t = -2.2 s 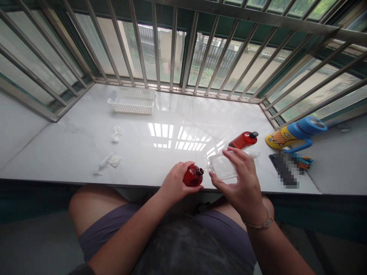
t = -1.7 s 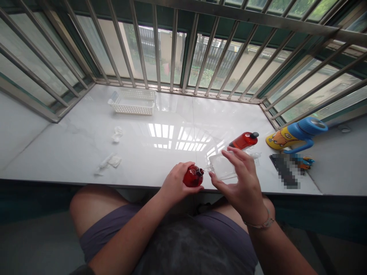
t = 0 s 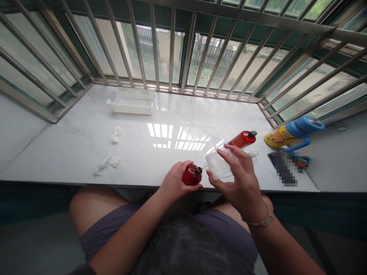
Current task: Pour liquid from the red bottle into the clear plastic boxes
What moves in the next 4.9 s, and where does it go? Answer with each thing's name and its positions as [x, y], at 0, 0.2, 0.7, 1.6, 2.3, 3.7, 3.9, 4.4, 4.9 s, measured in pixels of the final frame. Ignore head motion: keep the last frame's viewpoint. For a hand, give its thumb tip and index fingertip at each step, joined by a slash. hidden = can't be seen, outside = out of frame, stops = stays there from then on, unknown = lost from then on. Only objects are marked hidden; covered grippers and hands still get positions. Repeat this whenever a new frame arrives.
open red bottle: [192, 175] [191, 175] [191, 175] [191, 175] [191, 175] [192, 175] [191, 175] [189, 176] [174, 168]
clear square plastic container: [219, 163] [218, 163] [217, 162] [214, 162] stops
left hand: [201, 187]/[194, 164] [201, 187]/[194, 164] [200, 187]/[194, 164] [200, 186]/[193, 164] [200, 186]/[194, 165] [200, 186]/[193, 164] [200, 186]/[193, 164] [199, 187]/[191, 164] [184, 177]/[174, 157]
right hand: [213, 170]/[219, 151] [213, 171]/[218, 151] [213, 171]/[216, 151] [211, 172]/[210, 153] [210, 173]/[207, 154] [210, 173]/[204, 155] [208, 172]/[208, 153] [219, 160]/[221, 154] [218, 163]/[219, 156]

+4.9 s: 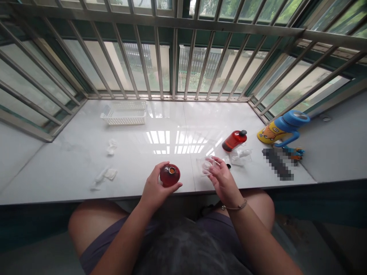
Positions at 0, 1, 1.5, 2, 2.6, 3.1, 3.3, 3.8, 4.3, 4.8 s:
open red bottle: [170, 175] [186, 180] [188, 179] [188, 179] [165, 170] [155, 158] [160, 159] stops
clear square plastic container: [205, 166] [206, 164] [202, 163] [201, 164] [203, 162] stops
crumpled white tissue: [111, 147] [111, 147] [111, 147] [111, 147] [111, 147] [111, 147] [111, 147] [112, 148] [113, 149] [198, 208]
left hand: [180, 183]/[169, 164] [198, 192]/[187, 169] [200, 192]/[188, 168] [201, 192]/[190, 168] [175, 177]/[164, 160] [167, 162]/[154, 149] [169, 162]/[156, 150] [127, 152]/[123, 147] [113, 142]/[111, 145] [194, 204]/[194, 205]
right hand: [211, 166]/[213, 158] [203, 177]/[218, 159] [203, 176]/[212, 160] [203, 177]/[212, 161] [202, 158]/[209, 151] [203, 159]/[207, 153] [207, 159]/[211, 154] [221, 182]/[227, 165] [244, 197]/[246, 181] [252, 199]/[225, 179]

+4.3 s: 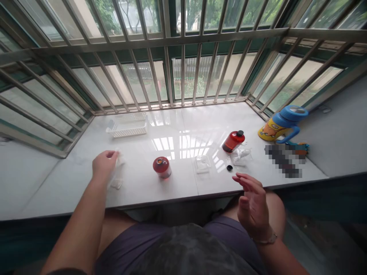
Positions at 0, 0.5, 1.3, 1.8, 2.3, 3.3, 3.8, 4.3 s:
clear square plastic container: [202, 163] [202, 163] [202, 163] [202, 163] [201, 162] [145, 192] [143, 186] [144, 183]
crumpled white tissue: [119, 160] [196, 210] [191, 202] [213, 199] [231, 173] [216, 172] [204, 179] [177, 201]
left hand: [118, 154]/[116, 156] [194, 207]/[194, 208] [189, 199]/[190, 202] [209, 192]/[207, 188] [206, 169]/[203, 154] [151, 196]/[142, 183] [148, 186]/[137, 175] [150, 185]/[135, 174]
right hand: [242, 197]/[242, 181] [245, 198]/[219, 181] [225, 199]/[210, 186] [210, 197]/[209, 196] [232, 179]/[234, 174] [221, 175]/[218, 175] [210, 181]/[206, 178] [187, 200]/[180, 199]

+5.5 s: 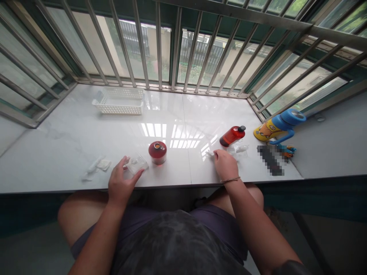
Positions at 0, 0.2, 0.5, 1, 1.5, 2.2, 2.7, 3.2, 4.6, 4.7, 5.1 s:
crumpled white tissue: [210, 154] [206, 156] [186, 169] [188, 181] [180, 191] [176, 186] [183, 187] [179, 191] [206, 155] [212, 148] [192, 152]
left hand: [141, 169]/[125, 156] [142, 169]/[125, 156] [142, 169]/[125, 156] [136, 177]/[119, 165] [180, 188]/[179, 188] [177, 189]/[170, 181] [173, 185]/[171, 181] [179, 192]/[175, 190] [161, 188]/[162, 186] [156, 185]/[156, 186] [155, 182]/[154, 185]
right hand: [217, 155]/[213, 154] [212, 156]/[208, 155] [193, 171]/[187, 169] [189, 178]/[189, 175] [181, 186]/[182, 185] [181, 188]/[181, 188] [191, 184]/[191, 186] [186, 188]/[181, 183] [208, 158]/[208, 157] [214, 151]/[214, 150] [197, 157]/[194, 158]

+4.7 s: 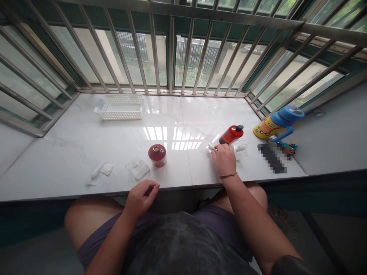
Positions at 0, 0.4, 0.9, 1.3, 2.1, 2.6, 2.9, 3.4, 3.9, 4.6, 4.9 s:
crumpled white tissue: [210, 148] [191, 154] [189, 159] [198, 143] [201, 136] [167, 186] [180, 187] [172, 199] [99, 155] stops
white pump dispenser top: [95, 174] [95, 174] [95, 174] [95, 174] [95, 174] [95, 174] [95, 174] [95, 174] [95, 174] [86, 172] [104, 167]
left hand: [157, 187]/[157, 188] [156, 185]/[155, 188] [154, 186]/[154, 190] [153, 186]/[153, 190] [153, 186]/[153, 190] [153, 186]/[153, 191] [154, 185]/[154, 190] [173, 194]/[171, 193] unknown
right hand: [213, 151]/[213, 150] [197, 158]/[194, 159] [193, 162]/[191, 160] [202, 145]/[199, 144] [206, 138]/[203, 138] [175, 188]/[170, 187] [182, 189]/[178, 188] [175, 198]/[173, 195] [183, 193]/[182, 194] [184, 194]/[182, 196] [184, 194]/[182, 197]

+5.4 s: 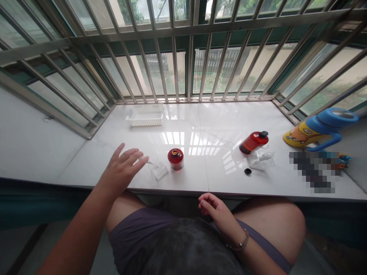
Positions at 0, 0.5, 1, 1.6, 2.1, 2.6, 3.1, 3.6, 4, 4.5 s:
clear square plastic container: [159, 171] [159, 171] [159, 171] [168, 179] [195, 196] [193, 195] [197, 200] [198, 201] [197, 197] [197, 198]
white pump dispenser top: [146, 162] hidden hidden [171, 176] [199, 194] [199, 193] [204, 197] [206, 198] [199, 193] [201, 193]
left hand: [135, 165]/[148, 161] [149, 172]/[164, 170] [161, 173]/[159, 156] [170, 186]/[163, 170] [195, 206]/[189, 182] [194, 206]/[188, 181] [195, 210]/[193, 186] [198, 215]/[195, 188] [197, 209]/[190, 184] [198, 210]/[191, 184]
right hand: [200, 200]/[199, 202] [198, 202]/[197, 204] [196, 202]/[195, 205] [198, 202]/[198, 197] [208, 204]/[210, 183] [209, 201]/[211, 181] [203, 206]/[210, 184] [205, 206]/[213, 185] [203, 213]/[213, 183] [205, 210]/[213, 184]

